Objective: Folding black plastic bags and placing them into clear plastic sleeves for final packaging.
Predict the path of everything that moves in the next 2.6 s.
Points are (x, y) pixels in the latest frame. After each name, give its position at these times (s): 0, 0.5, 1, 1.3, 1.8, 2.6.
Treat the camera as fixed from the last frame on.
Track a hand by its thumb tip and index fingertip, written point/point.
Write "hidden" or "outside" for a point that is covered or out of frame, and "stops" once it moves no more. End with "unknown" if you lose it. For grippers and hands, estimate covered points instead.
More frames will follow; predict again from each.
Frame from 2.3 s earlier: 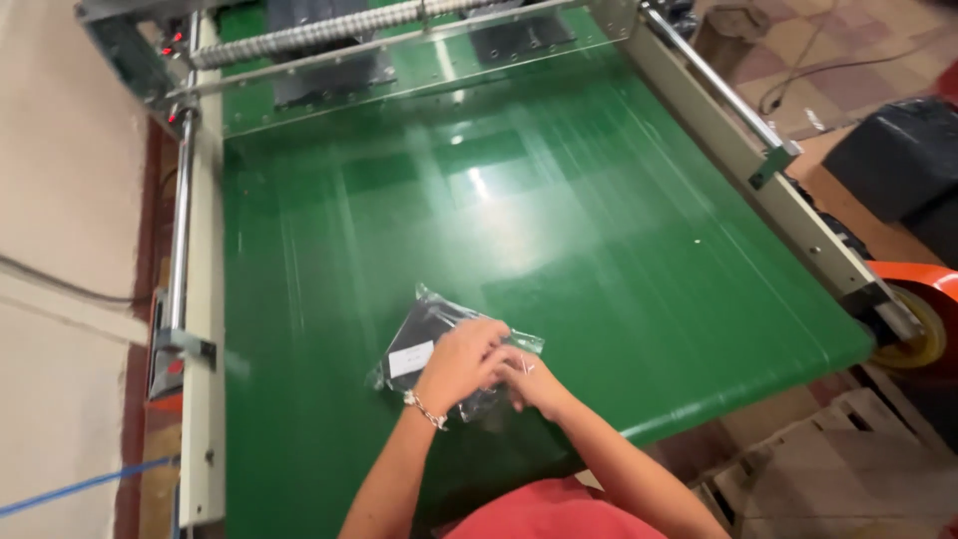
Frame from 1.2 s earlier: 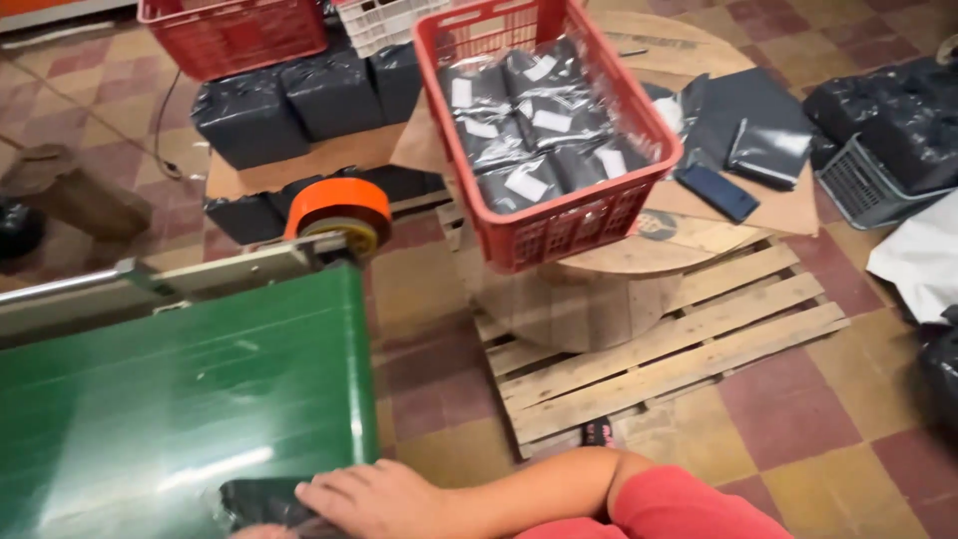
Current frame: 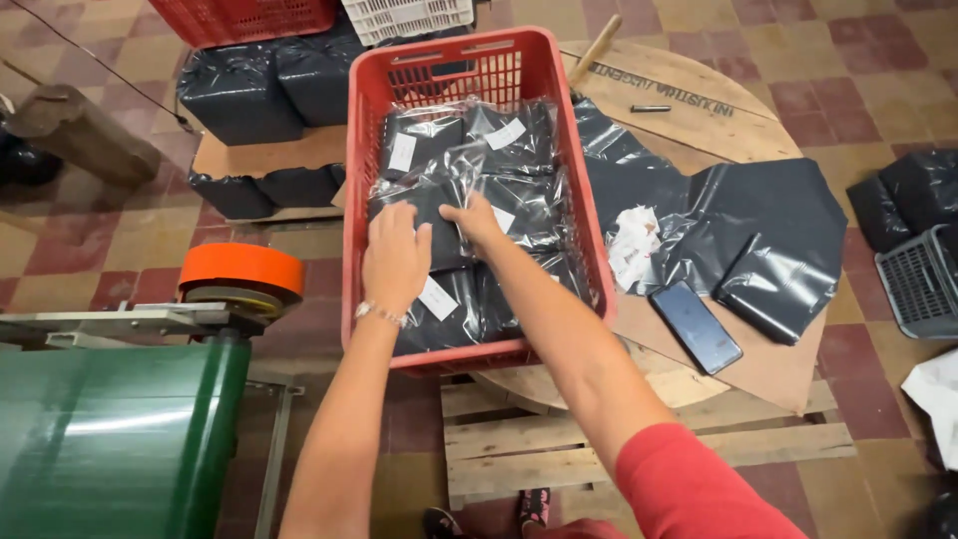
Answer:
crumpled white paper: (635, 247) (635, 247) (627, 248) (631, 250) (664, 264) (687, 241)
left hand: (426, 228)/(415, 213) (459, 232)/(441, 206) (613, 305)/(617, 283) (668, 401)/(670, 382) (673, 293)/(667, 298) (701, 283)/(694, 294)
right hand: (430, 210)/(449, 194) (554, 196)/(549, 190) (649, 247)/(668, 244) (631, 261)/(669, 248) (575, 263)/(588, 242) (509, 256)/(521, 238)

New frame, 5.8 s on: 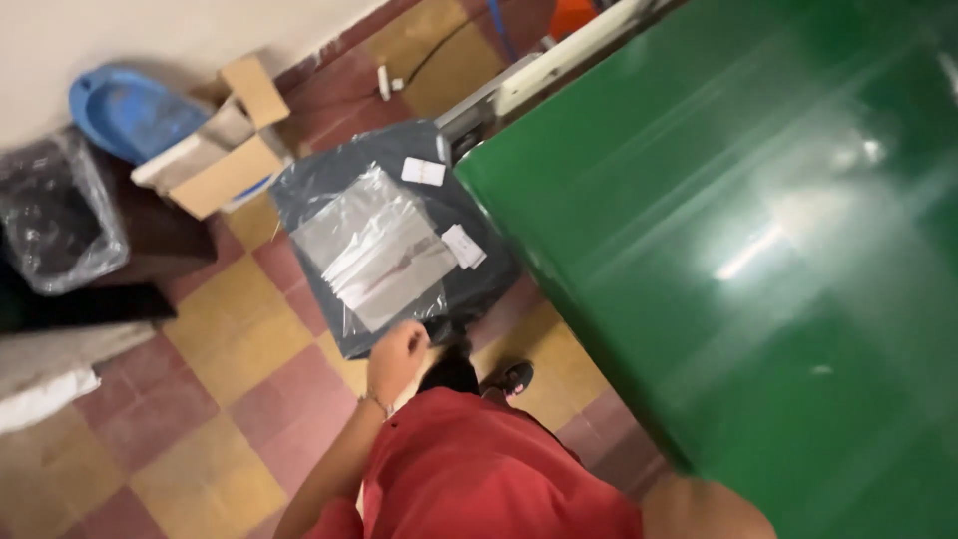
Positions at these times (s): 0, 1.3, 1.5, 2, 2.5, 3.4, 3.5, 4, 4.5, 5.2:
clear plastic sleeve: (374, 247) (304, 198) (286, 200) (304, 204) (311, 210) (328, 223) (329, 222) (334, 225) (339, 229) (346, 226)
left hand: (426, 335)/(423, 336) (374, 209)/(357, 188) (366, 209)/(363, 191) (375, 209)/(371, 195) (378, 204)/(364, 176) (384, 206)/(367, 189) (384, 203)/(366, 192) (379, 196)/(370, 189) (381, 198)/(378, 188) (386, 197)/(381, 193)
right hand: (878, 507)/(786, 479) (377, 187)/(376, 180) (382, 193)/(386, 188) (380, 191)/(378, 169) (383, 185)/(383, 179) (385, 189)/(387, 186) (383, 189)/(385, 186) (384, 190)/(384, 185) (394, 192)/(389, 179) (401, 196)/(393, 177)

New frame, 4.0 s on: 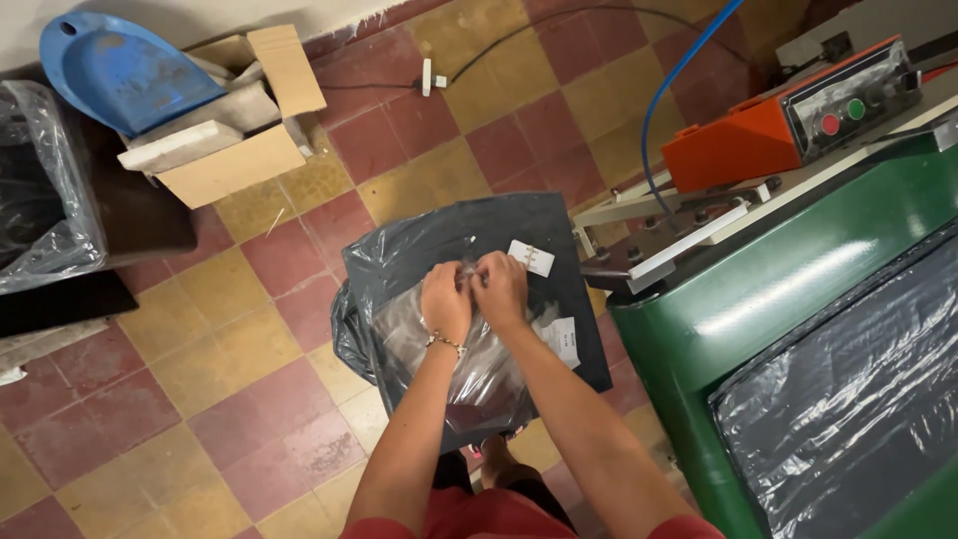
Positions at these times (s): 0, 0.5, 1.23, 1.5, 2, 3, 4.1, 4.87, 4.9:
clear plastic sleeve: (439, 341) (437, 338) (442, 331) (441, 330) (438, 326) (423, 326) (535, 382) (674, 475) (674, 475)
stack of black plastic bags: (846, 401) (846, 401) (846, 401) (846, 401) (846, 401) (846, 401) (849, 383) (905, 423) (905, 430)
left hand: (467, 279)/(460, 270) (471, 283)/(470, 271) (475, 281)/(471, 275) (475, 284)/(473, 278) (478, 279)/(473, 273) (466, 289)/(469, 281) (541, 303)/(516, 276) (768, 522)/(802, 510) (775, 513)/(802, 512)
right hand: (476, 275)/(481, 273) (483, 274)/(481, 260) (495, 285)/(491, 263) (497, 279)/(485, 270) (489, 279)/(484, 271) (500, 306)/(494, 269) outside outside outside

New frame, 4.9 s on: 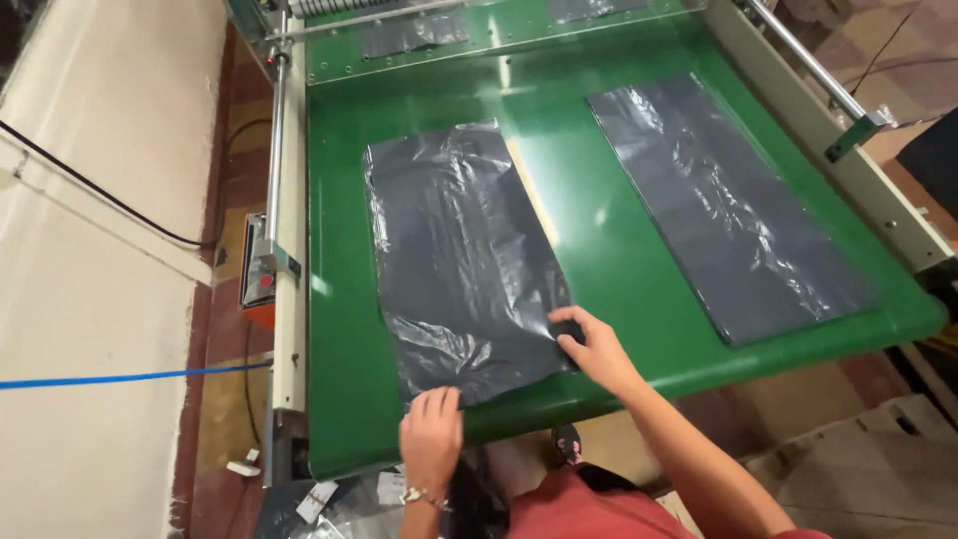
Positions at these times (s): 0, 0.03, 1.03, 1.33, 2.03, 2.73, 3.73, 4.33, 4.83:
stack of black plastic bags: (461, 262) (466, 262) (505, 267) (504, 266) (501, 262) (508, 277) (520, 276) (526, 279) (545, 302)
left hand: (461, 413)/(454, 387) (449, 410)/(451, 391) (438, 214)/(429, 217) (428, 215)/(419, 220) (508, 210)/(510, 215) (442, 255)/(450, 263) (525, 271)/(496, 239) (507, 333)/(496, 337) (511, 295)/(503, 303)
right hand: (567, 338)/(554, 316) (572, 336)/(560, 321) (549, 181)/(549, 175) (548, 164)/(553, 162) (522, 182)/(525, 172) (588, 260)/(576, 254) (502, 266)/(511, 228) (525, 339)/(507, 294) (567, 305)/(562, 309)

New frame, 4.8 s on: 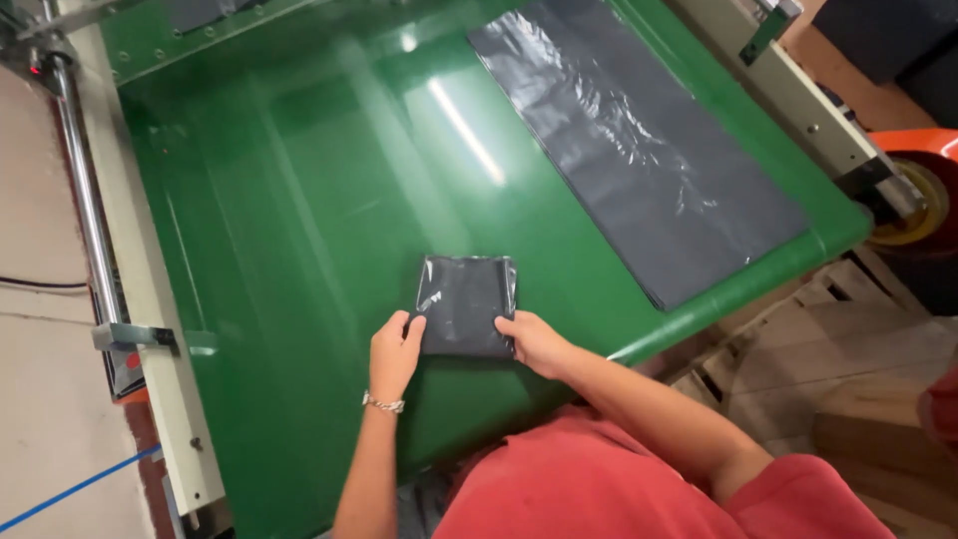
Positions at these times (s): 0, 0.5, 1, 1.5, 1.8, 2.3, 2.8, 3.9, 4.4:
stack of black plastic bags: (465, 305) (427, 328) (422, 334) stops
stack of black plastic bags: (632, 142) (632, 142) (613, 148) (620, 143) (636, 203) (584, 199) (592, 200) (597, 194) (596, 190)
left hand: (420, 319)/(415, 328) (408, 323)/(378, 313) (712, 326)/(686, 267) (666, 286)/(659, 278) (653, 278)/(641, 279) (537, 158)/(517, 163) (532, 153)/(522, 164) (540, 166)/(537, 165) (553, 148)/(543, 142)
right hand: (483, 318)/(479, 321) (723, 234)/(718, 226) (756, 219)/(777, 217) (853, 208)/(799, 174) (802, 220)/(814, 211) (641, 109)/(646, 102) (645, 100)/(655, 83) (535, 144)/(539, 137) (544, 137)/(551, 139)

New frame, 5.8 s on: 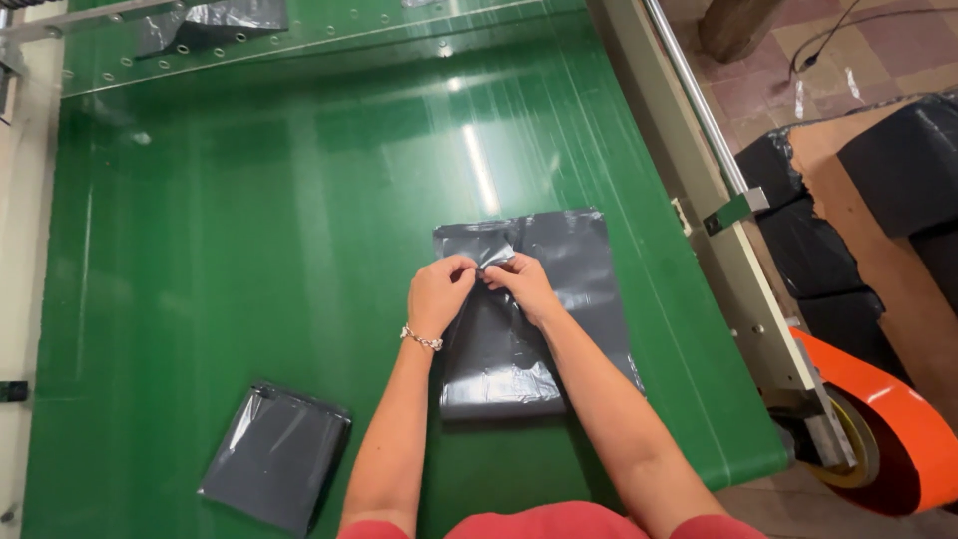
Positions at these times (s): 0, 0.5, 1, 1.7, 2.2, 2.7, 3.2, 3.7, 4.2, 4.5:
left hand: (473, 271)/(476, 268) (478, 270)/(478, 269) (475, 271)/(473, 268) (446, 259)/(449, 255) (469, 271)/(459, 277) (462, 244)/(460, 259) (435, 247)/(464, 248) (438, 260)/(458, 257) (486, 293)/(506, 298) (448, 285)/(500, 295)
right hand: (481, 270)/(484, 267) (482, 268)/(484, 269) (479, 266)/(483, 269) (481, 271)/(484, 272) (468, 292)/(477, 291) (440, 361)/(463, 350) (443, 355)/(462, 344) (504, 292)/(492, 288) (584, 255)/(592, 222) (583, 251)/(586, 238)

